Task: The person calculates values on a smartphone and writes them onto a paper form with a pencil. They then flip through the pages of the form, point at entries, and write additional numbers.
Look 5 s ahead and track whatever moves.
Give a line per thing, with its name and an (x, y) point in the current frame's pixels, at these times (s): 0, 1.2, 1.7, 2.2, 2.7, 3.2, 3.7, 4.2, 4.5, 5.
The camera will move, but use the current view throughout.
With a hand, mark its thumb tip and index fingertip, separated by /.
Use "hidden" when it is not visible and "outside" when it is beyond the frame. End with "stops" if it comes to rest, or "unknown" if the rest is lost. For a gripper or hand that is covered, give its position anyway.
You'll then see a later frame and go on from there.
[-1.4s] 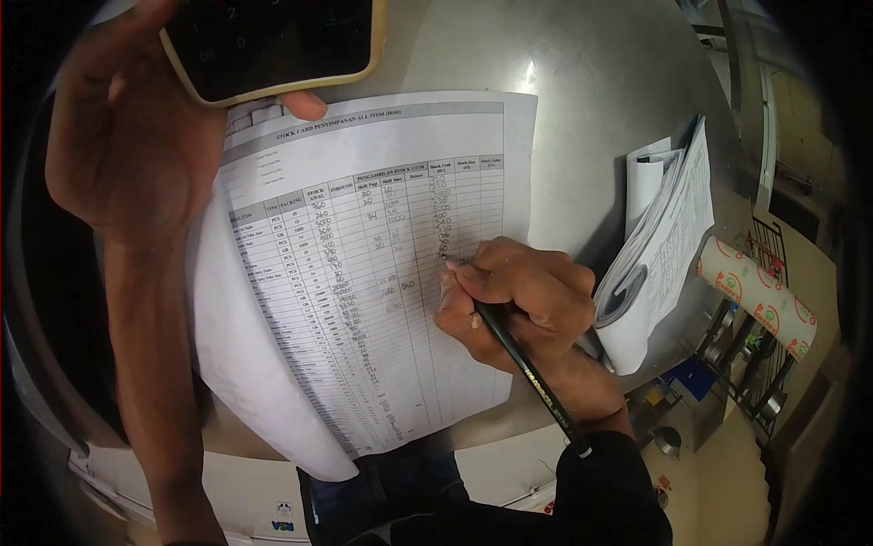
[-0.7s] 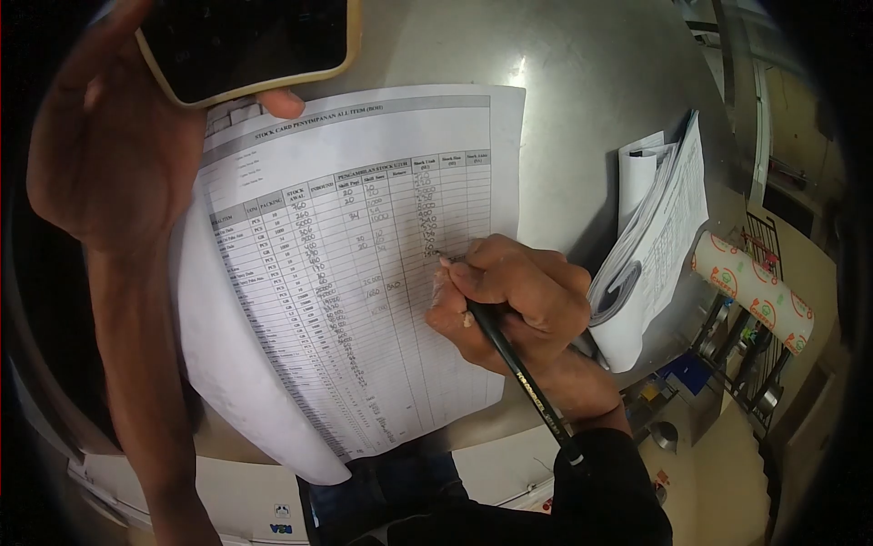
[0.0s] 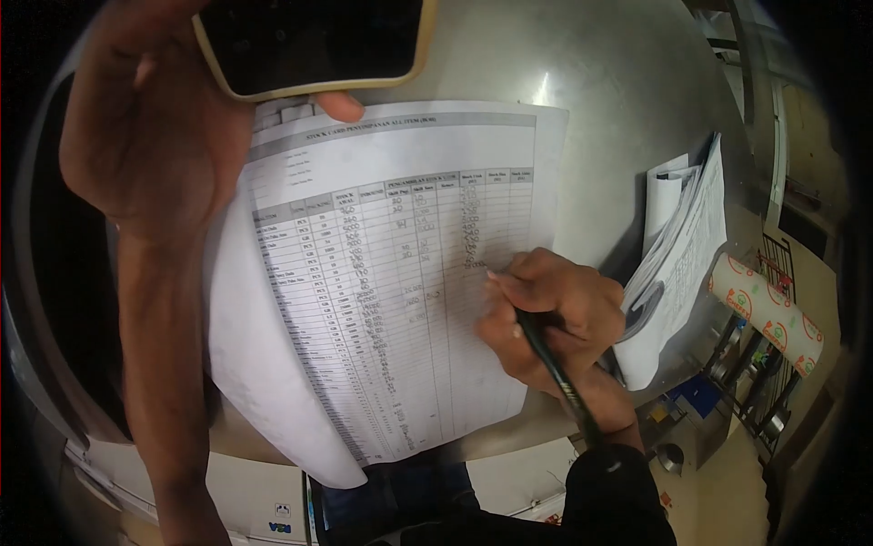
smartphone in a yellow case: (314, 27) outside outside outside outside outside outside outside outside outside
dark green pencil: (544, 354) (571, 367) (571, 366) (572, 367) (571, 369) (570, 367) (568, 366) (572, 373) (549, 376) (538, 370)
left hand: (114, 50)/outside outside (292, 42)/outside (299, 29)/outside outside (278, 35)/outside (271, 43)/outside (265, 33)/outside (266, 33)/outside (233, 42)/outside
right hand: (492, 287)/(516, 298) (498, 292)/(518, 286) (496, 292)/(515, 283) (503, 293)/(519, 292) (496, 296)/(516, 290) (497, 297)/(517, 289) (505, 296)/(515, 293) (497, 310)/(516, 308) (479, 298)/(516, 313) (473, 291)/(509, 315)

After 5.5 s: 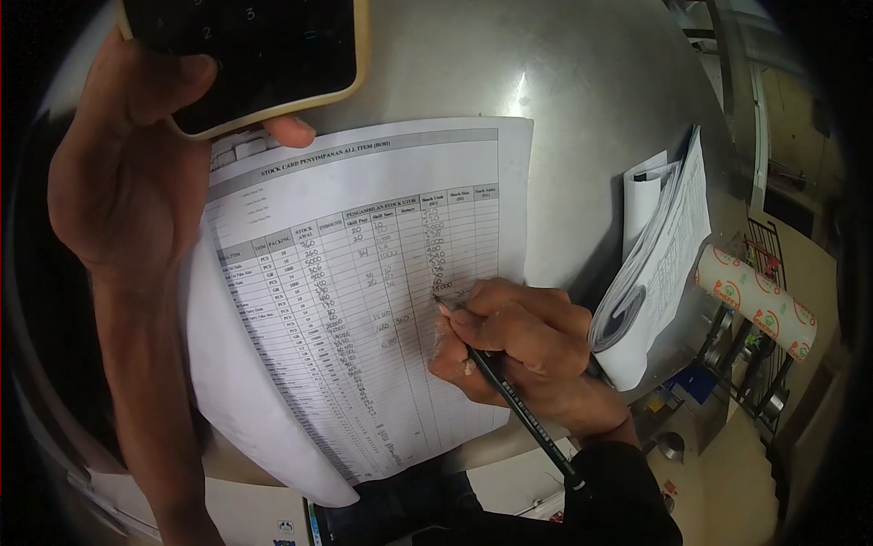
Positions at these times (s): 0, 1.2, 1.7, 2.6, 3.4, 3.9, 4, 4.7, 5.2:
smartphone in a yellow case: (243, 38) (239, 44) (239, 38) (256, 50) (254, 58) (257, 69) (260, 73) (255, 67) (255, 52)
dark green pencil: (507, 392) (515, 392) (517, 395) (537, 377) (538, 395) (514, 412) (516, 410) (564, 376) (579, 368)
left hand: (156, 89)/(225, 10) (140, 89)/(209, 18) (140, 85)/(210, 9) (158, 90)/outside (160, 83)/outside (144, 82)/outside (178, 91)/outside (178, 73)/outside (171, 63)/outside
right hand: (441, 320)/(483, 344) (447, 317)/(479, 337) (451, 319)/(486, 336) (476, 323)/(489, 306) (465, 339)/(485, 333) (451, 351)/(465, 353) (456, 352)/(470, 353) (541, 312)/(566, 289) (540, 300)/(601, 260)

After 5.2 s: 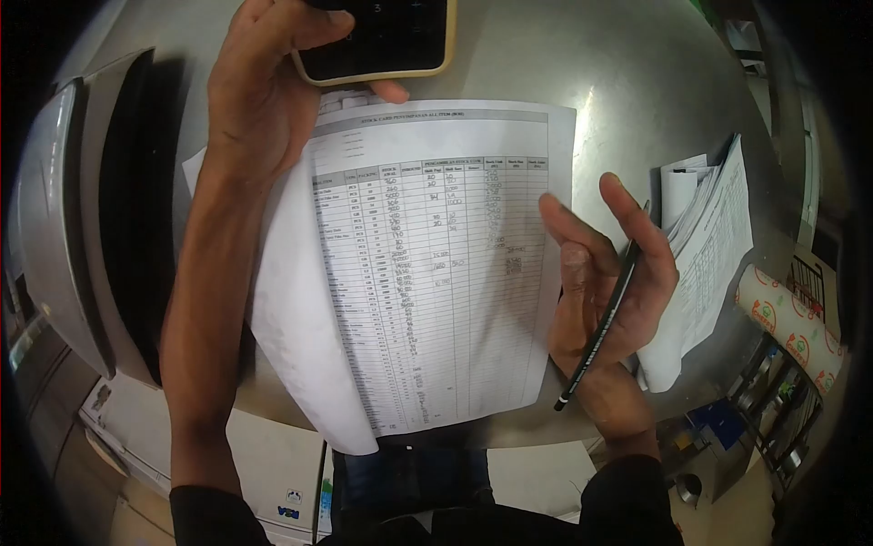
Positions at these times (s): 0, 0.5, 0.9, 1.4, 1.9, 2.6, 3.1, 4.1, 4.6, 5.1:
smartphone in a yellow case: (374, 26) outside outside outside outside (375, 70) outside outside outside outside
dark green pencil: (607, 313) (618, 348) (618, 344) (617, 347) (281, 528) (245, 536) (692, 266) (670, 297) stops
left hand: (325, 17)/outside outside outside (326, 0)/outside (347, 3)/outside outside (374, 14)/outside (346, 35)/outside (348, 39)/outside (358, 13)/outside
right hand: (576, 250)/(626, 210) (617, 301)/(589, 255) (618, 296)/(584, 249) (627, 306)/(580, 255) (393, 490)/(357, 456) (415, 483)/(385, 447) (736, 221)/(609, 248) (714, 270)/(585, 255) (711, 266)/(609, 240) (710, 261)/(608, 237)

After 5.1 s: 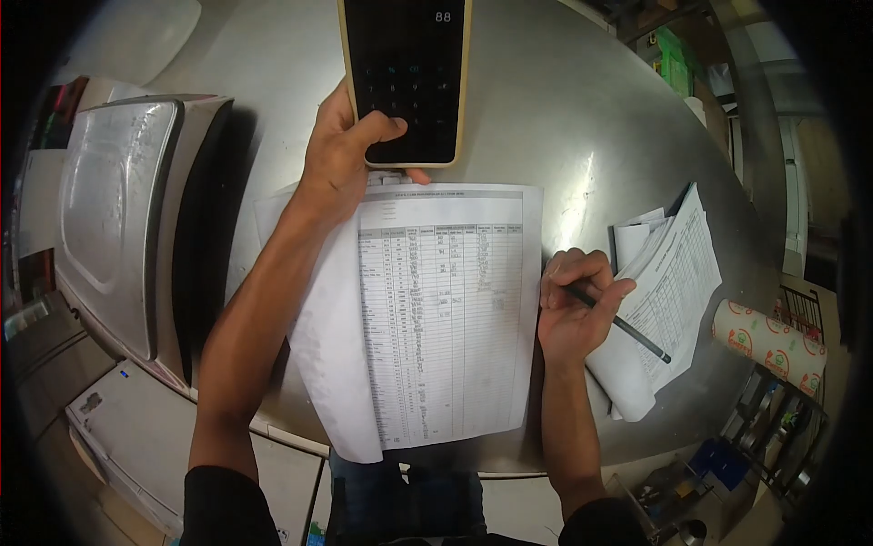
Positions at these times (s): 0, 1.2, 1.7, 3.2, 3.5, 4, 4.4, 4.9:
smartphone in a yellow case: (406, 57) (410, 119) (405, 75) (398, 58) (400, 79) (399, 75) (399, 64) (396, 63)
dark green pencil: (612, 318) (560, 348) (544, 363) (556, 356) (550, 361) stops
left hand: (399, 127)/(407, 82) (394, 144)/(411, 87) (433, 134)/(417, 94) (393, 140)/(409, 84) (388, 135)/(410, 99) (390, 144)/(408, 97) (435, 122)/(417, 88) (384, 112)/(406, 72)
right hand: (640, 288)/(562, 280) (501, 318)/(513, 313) (489, 323)/(506, 323) (494, 322)/(513, 325) (492, 321)/(510, 322) (486, 322)/(504, 323) stops

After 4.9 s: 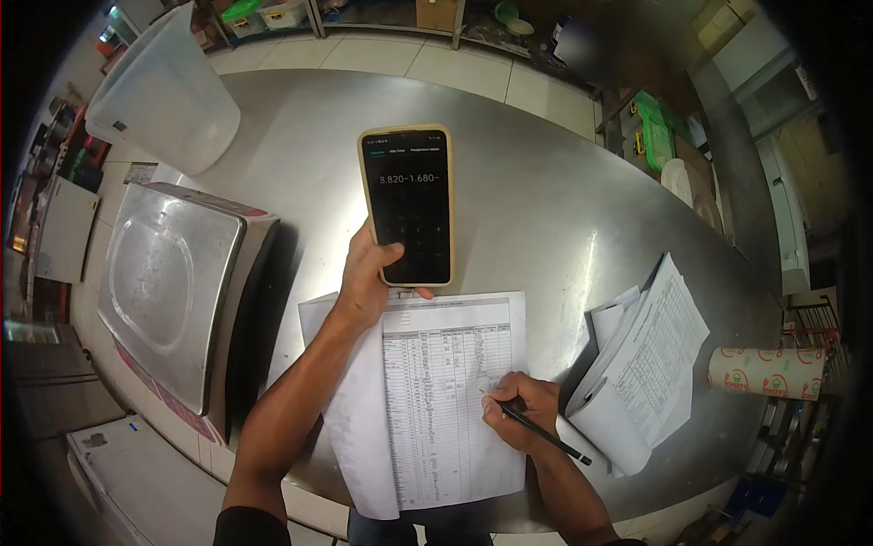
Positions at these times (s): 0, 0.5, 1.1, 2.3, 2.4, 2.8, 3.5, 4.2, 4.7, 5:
smartphone in a yellow case: (408, 205) (409, 203) (412, 228) (412, 222) (412, 224) (415, 230) (414, 231) (414, 230) (413, 247) (411, 245)
dark green pencil: (536, 427) (535, 428) (523, 433) (521, 433) (521, 433) (520, 430) (515, 435) stops
left hand: (401, 245)/(415, 210) (408, 269)/(415, 214) (404, 264)/(416, 229) (405, 266)/(416, 230) (405, 266)/(418, 230) (401, 266)/(417, 232) (405, 265)/(419, 234) (407, 268)/(418, 233) (390, 260)/(406, 234) (392, 262)/(406, 232)

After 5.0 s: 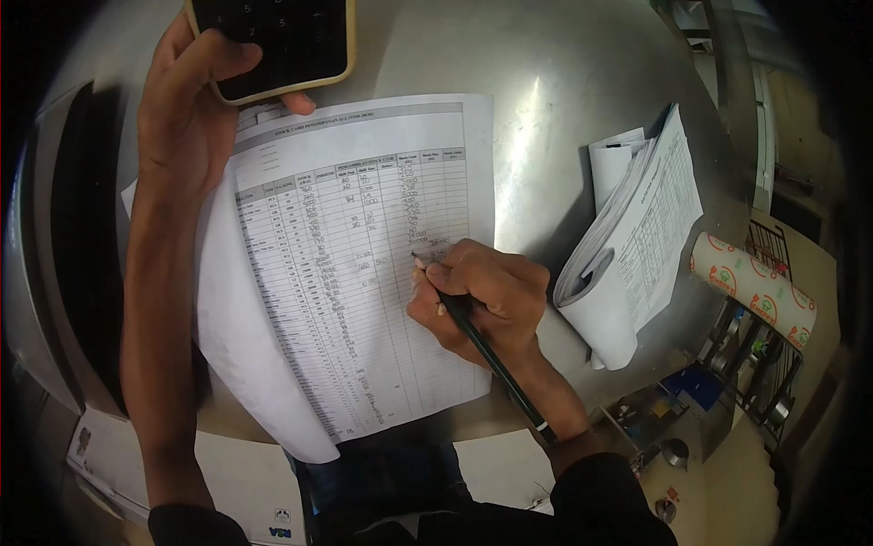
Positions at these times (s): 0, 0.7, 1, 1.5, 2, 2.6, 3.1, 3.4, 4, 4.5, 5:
smartphone in a yellow case: (271, 29) (268, 20) (269, 25) (276, 31) (279, 31) (278, 46) stops
dark green pencil: (483, 348) (483, 350) (486, 350) (505, 348) (485, 350) (482, 350) (476, 350) (479, 349) stops
left hand: (227, 64)/(267, 16) (224, 62)/(263, 19) (226, 63)/(263, 19) (229, 58)/outside (229, 62)/(273, 8) (234, 56)/outside (240, 49)/outside (243, 50)/outside (242, 51)/outside (239, 43)/outside (244, 47)/outside
right hand: (419, 278)/(445, 285) (422, 275)/(449, 283) (422, 273)/(456, 288) (436, 277)/(468, 290) (423, 276)/(459, 299) (422, 274)/(456, 298) (417, 280)/(444, 291) (419, 281)/(445, 290) (423, 277)/(454, 295) (421, 281)/(453, 292) (426, 273)/(462, 294)

